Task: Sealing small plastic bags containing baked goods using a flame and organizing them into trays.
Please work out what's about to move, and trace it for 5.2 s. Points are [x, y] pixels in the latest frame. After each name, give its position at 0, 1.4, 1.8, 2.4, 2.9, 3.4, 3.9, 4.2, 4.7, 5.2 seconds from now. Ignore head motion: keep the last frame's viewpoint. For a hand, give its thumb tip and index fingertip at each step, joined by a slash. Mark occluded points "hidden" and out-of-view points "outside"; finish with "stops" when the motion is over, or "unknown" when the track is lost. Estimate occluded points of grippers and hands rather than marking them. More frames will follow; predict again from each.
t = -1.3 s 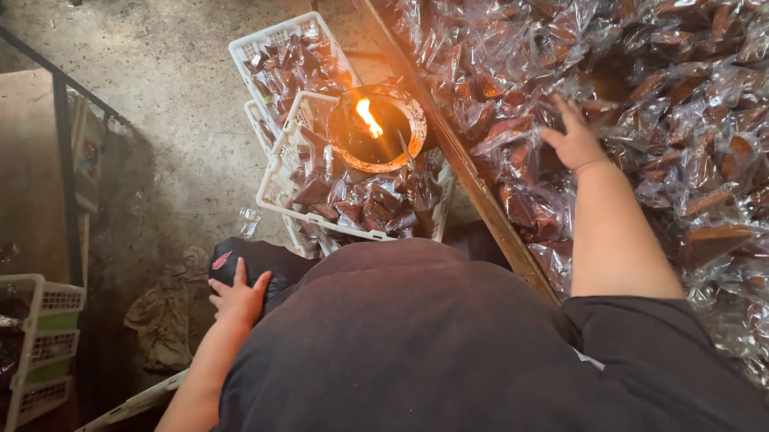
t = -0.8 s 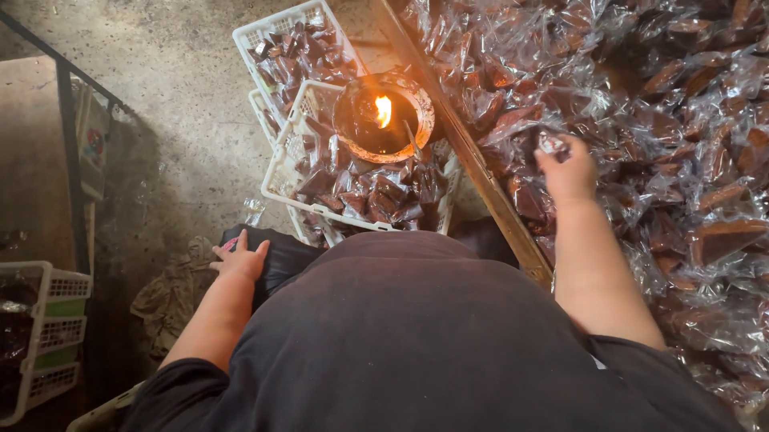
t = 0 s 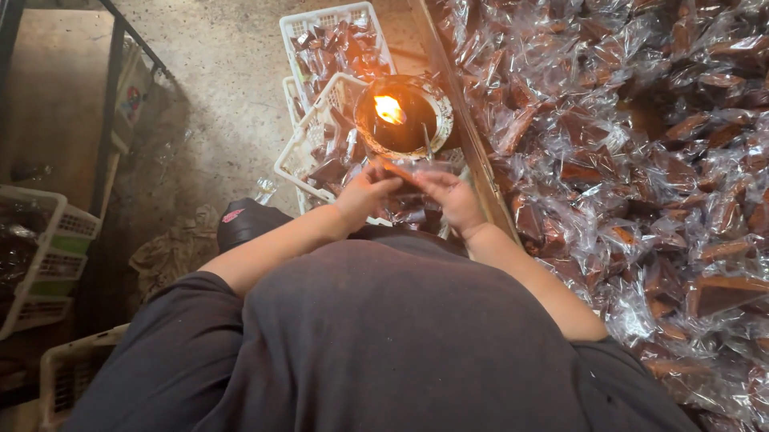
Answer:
clear bag with brown cake slice: [400, 175] [406, 182] [412, 192] [411, 158] [413, 156] [403, 180] [389, 191] hidden hidden hidden
clear bag with brown cake slice: [517, 126] [517, 126] [517, 126] [517, 126] [517, 126] [517, 126] [518, 128] [466, 126] [400, 172] [401, 180]
left hand: [401, 180]/[395, 172] [397, 168]/[393, 171] [406, 221]/[407, 189] [409, 171]/[414, 182] [413, 179]/[412, 183] [409, 192]/[404, 163] [370, 176]/[362, 168] [394, 178]/[388, 159] [404, 190]/[397, 167] [404, 195]/[401, 174]
right hand: [422, 183]/[422, 175] [425, 183]/[427, 181] [427, 171]/[431, 178] [481, 143]/[473, 136] [447, 155]/[441, 152] [406, 191]/[410, 196] [474, 155]/[514, 130] [465, 148]/[472, 128] [428, 167]/[436, 148] [413, 186]/[422, 181]

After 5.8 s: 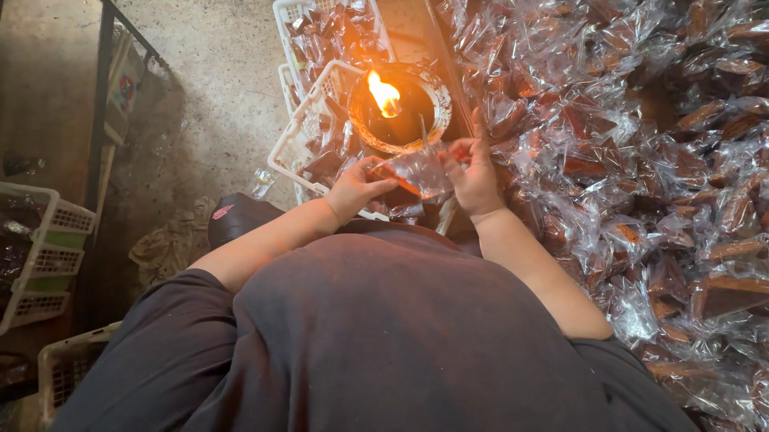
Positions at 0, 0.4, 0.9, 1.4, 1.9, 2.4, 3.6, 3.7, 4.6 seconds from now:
clear bag with brown cake slice: [412, 175] [403, 173] [406, 174] [408, 146] [401, 152] [405, 173] hidden hidden hidden
left hand: [398, 187]/[392, 174] [394, 176]/[388, 175] [410, 205]/[397, 188] [405, 179]/[403, 179] [399, 154]/[410, 164] [396, 175]/[387, 153] [388, 180]/[384, 164] [396, 187]/[390, 158] [395, 178]/[387, 181]
right hand: [438, 152]/[476, 112] [422, 176]/[426, 173] [455, 144]/[454, 148] [470, 135]/[464, 126] [453, 147]/[445, 144] [422, 166]/[423, 172] [451, 150]/[453, 139] [456, 145]/[451, 147] [419, 176]/[442, 127]

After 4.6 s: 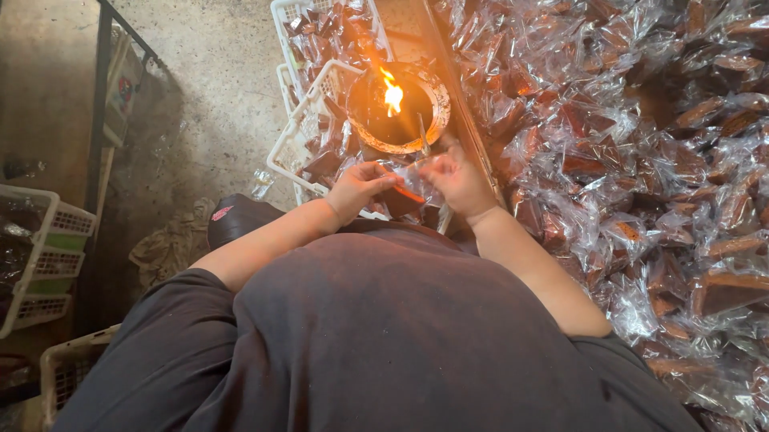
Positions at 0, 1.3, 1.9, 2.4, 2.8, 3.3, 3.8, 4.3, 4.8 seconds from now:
clear bag with brown cake slice: [408, 184] [406, 146] [419, 171] [400, 188] [400, 185] hidden hidden hidden hidden
clear bag with brown cake slice: [583, 120] [583, 120] [583, 120] [583, 120] [583, 120] [574, 123] [592, 118] [398, 190] [391, 181]
left hand: [396, 179]/[389, 182] [409, 171]/[408, 177] [418, 190]/[411, 193] [402, 191]/[403, 185] [394, 188]/[389, 174] [387, 188]/[388, 180] [384, 178]/[389, 169] [390, 183]/[395, 164] [376, 167]/[388, 157]
right hand: [421, 177]/[443, 129] [474, 135]/[469, 129] [429, 166]/[429, 165] [416, 181]/[421, 190] [424, 168]/[427, 174] [555, 139]/[586, 110] [585, 99]/[648, 111] [392, 205]/[399, 174] [407, 185]/[410, 177]

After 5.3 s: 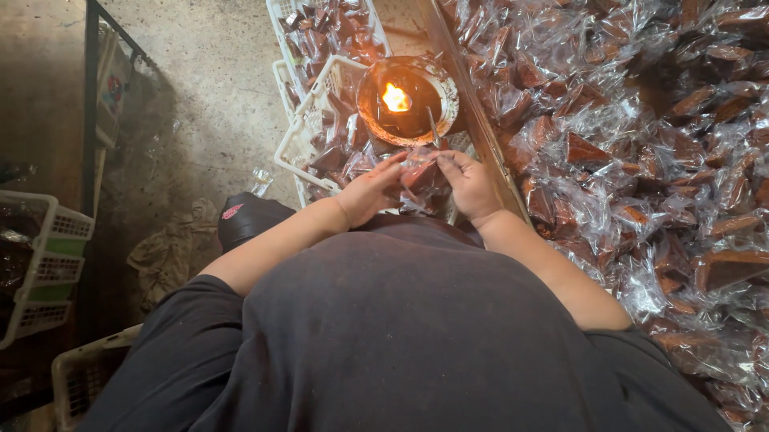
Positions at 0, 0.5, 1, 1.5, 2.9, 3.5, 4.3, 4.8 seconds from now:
clear bag with brown cake slice: [419, 174] [404, 164] [409, 168] [416, 171] [397, 162] [385, 169] [396, 184] [394, 176]
left hand: [400, 168]/[406, 152] [401, 181]/[398, 153] [402, 180]/[396, 157] [399, 175]/[393, 176] [371, 151]/[367, 127] [383, 173]/[391, 174] [383, 190]/[378, 184] [377, 174]/[360, 162]
right hand: [434, 159]/[426, 157] [423, 170]/[431, 173] [426, 166]/[425, 170] [423, 173]/[458, 124] [400, 161]/[404, 162] [402, 162]/[400, 164] [413, 176]/[423, 172] [422, 175]/[413, 162]

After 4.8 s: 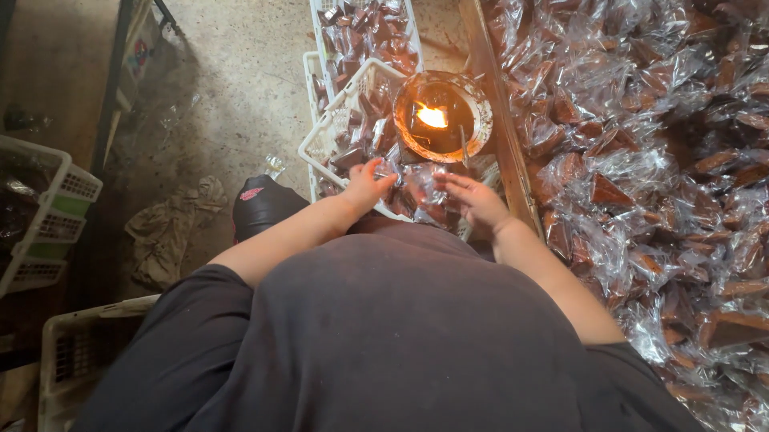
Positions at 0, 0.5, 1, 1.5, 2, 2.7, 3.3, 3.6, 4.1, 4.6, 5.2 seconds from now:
clear bag with brown cake slice: [417, 184] [427, 182] [435, 182] [435, 181] [443, 181] [431, 149] [432, 178] [415, 177] hidden hidden hidden
clear bag with brown cake slice: hidden [568, 165] [568, 165] [568, 165] [568, 165] [568, 165] [568, 165] [568, 165] [538, 150] [442, 176] [439, 182]
left hand: [398, 179]/[382, 164] [422, 196]/[417, 159] [426, 176]/[423, 173] [425, 170]/[418, 173] [441, 210]/[429, 193] [433, 150]/[440, 168] [433, 183]/[425, 161] [415, 177]/[404, 171] [410, 172]/[406, 158] [433, 187]/[430, 165] [431, 181]/[427, 177]
right hand: [446, 187]/[438, 173] [453, 182]/[453, 175] [447, 182]/[452, 160] [442, 192]/[448, 181] [480, 162]/[481, 169] [495, 155]/[485, 152] [452, 179]/[450, 179] [476, 167]/[476, 167] [562, 147]/[555, 147] [495, 165]/[472, 175] [459, 179]/[475, 150]

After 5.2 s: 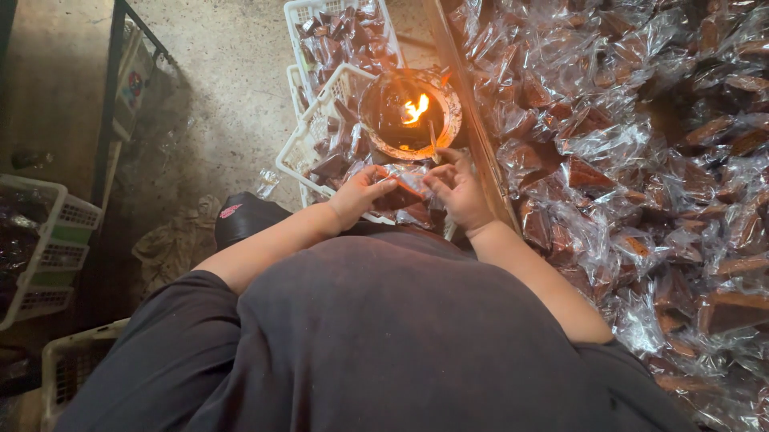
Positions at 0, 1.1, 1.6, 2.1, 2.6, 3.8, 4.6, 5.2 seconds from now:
clear bag with brown cake slice: [406, 184] [413, 196] [400, 150] [423, 185] [399, 195] hidden hidden hidden
clear bag with brown cake slice: [519, 160] [519, 160] [519, 160] [519, 160] [519, 160] [407, 177] stops
left hand: [399, 184]/[395, 180] [418, 216]/[419, 189] [407, 157]/[414, 164] [430, 207]/[429, 197] [400, 185]/[394, 183] [398, 180]/[397, 172] [398, 178]/[398, 169] [392, 172]/[394, 172]
right hand: [426, 179]/[439, 148] [419, 185]/[424, 198] [455, 154]/[451, 151] [433, 168]/[430, 171] [445, 162]/[446, 167] [420, 191]/[445, 142] [418, 187]/[423, 185] [411, 193]/[410, 180]

